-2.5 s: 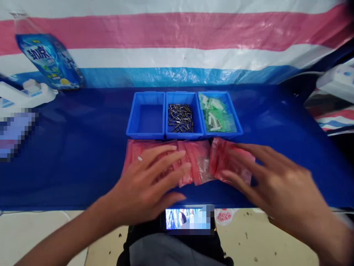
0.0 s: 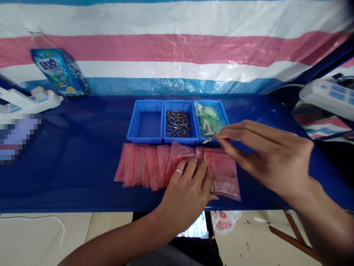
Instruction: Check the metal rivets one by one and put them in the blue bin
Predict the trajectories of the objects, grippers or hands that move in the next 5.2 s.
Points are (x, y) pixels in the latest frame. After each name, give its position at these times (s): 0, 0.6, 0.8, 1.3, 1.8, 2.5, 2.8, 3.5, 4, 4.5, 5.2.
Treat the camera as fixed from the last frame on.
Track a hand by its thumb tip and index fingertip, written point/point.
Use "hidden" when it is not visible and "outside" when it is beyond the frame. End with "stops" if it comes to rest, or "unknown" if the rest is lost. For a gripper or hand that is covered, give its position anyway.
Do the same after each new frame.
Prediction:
pink zip bag with silvery contents showing: (181, 157) (188, 172) stops
small metal rivet: (207, 140) (194, 146) (189, 148) hidden hidden hidden hidden hidden hidden hidden hidden
left hand: (217, 193)/(209, 168) (163, 140)/(166, 130) (162, 141)/(168, 131) (163, 143)/(169, 130) (162, 144)/(166, 134) (162, 143)/(167, 134) stops

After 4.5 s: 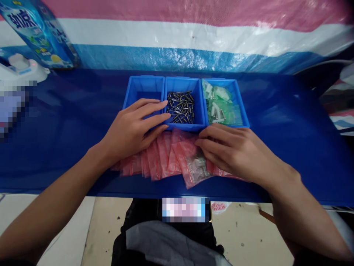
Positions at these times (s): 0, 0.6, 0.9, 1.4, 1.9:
left hand: (165, 128)/(171, 117) (166, 129)/(170, 120) (165, 127)/(170, 117) (160, 217)/(153, 192) (162, 215)/(167, 193)
right hand: (205, 146)/(202, 149) (211, 125)/(204, 122) (205, 130)/(196, 126) stops

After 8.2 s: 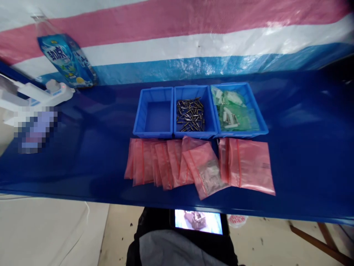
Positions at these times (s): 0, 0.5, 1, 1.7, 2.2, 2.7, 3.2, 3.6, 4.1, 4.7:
pink zip bag of small parts: (251, 165) (251, 165) (251, 165) (251, 165) (251, 165) (238, 166) hidden (235, 71) (210, 96) (189, 108)
pink zip bag with silvery contents showing: (206, 169) (206, 169) (206, 169) (204, 170) (212, 166) (207, 166) stops

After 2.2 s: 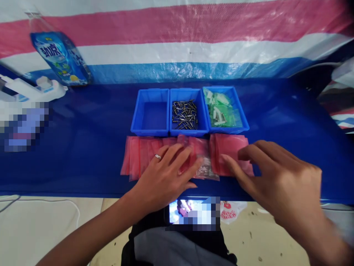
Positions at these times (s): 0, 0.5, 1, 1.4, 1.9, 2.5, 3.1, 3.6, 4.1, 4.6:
pink zip bag of small parts: (232, 152) (222, 153) (213, 68) (216, 72) (197, 91) (181, 102) (191, 94) (187, 93) (182, 106) (143, 99)
left hand: (194, 182)/(200, 159) (189, 184)/(193, 163) (183, 132)/(177, 102) (153, 98)/(151, 74) (163, 123)/(164, 86) (153, 115)/(144, 110) unknown
right hand: (219, 159)/(238, 159) (218, 161)/(228, 167) (244, 46)/(246, 43) (232, 88)/(248, 72) (217, 96)/(227, 77) (212, 114)/(217, 100) (225, 115)/(229, 114) (234, 90)/(232, 96) (201, 124)/(191, 116) (222, 97)/(222, 91)

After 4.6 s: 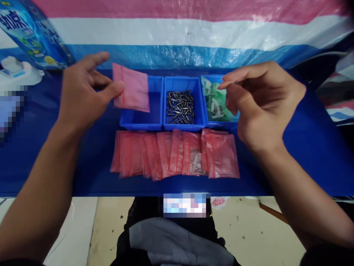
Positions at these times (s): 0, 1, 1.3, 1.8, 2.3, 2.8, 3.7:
pink zip bag of small parts: (132, 89) (151, 118) stops
left hand: (129, 89)/(114, 57) (150, 113)/(160, 83) (163, 131)/(171, 108) (167, 131)/(173, 113) (146, 181)/(150, 157) (155, 173)/(159, 149) (162, 127)/(171, 115)
right hand: (223, 89)/(225, 81) (189, 132)/(183, 120) (195, 133)/(190, 120) (198, 133)/(193, 128) (217, 108)/(214, 116) (197, 125)/(197, 125) (198, 128)/(190, 123)

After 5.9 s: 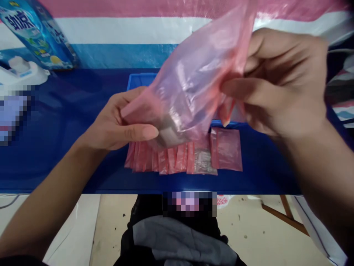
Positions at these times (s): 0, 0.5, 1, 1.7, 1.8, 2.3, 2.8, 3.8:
pink zip bag of small parts: (191, 85) (197, 75) (187, 88) (205, 83) (175, 87) (144, 85) (145, 94) (150, 96)
left hand: (162, 133)/(163, 121) (163, 107)/(160, 84) (148, 110)/(143, 91) (155, 95)/(153, 102) (164, 103)/(163, 111) (142, 86)/(124, 58) (142, 94)/(129, 70) (154, 107)/(157, 94)
right hand: (216, 87)/(222, 76) (227, 100)/(236, 76) (233, 111)/(231, 89) (253, 99)/(210, 111) (222, 115)/(202, 112) (223, 103)/(219, 89) (225, 103)/(216, 104) (202, 143)/(189, 126)

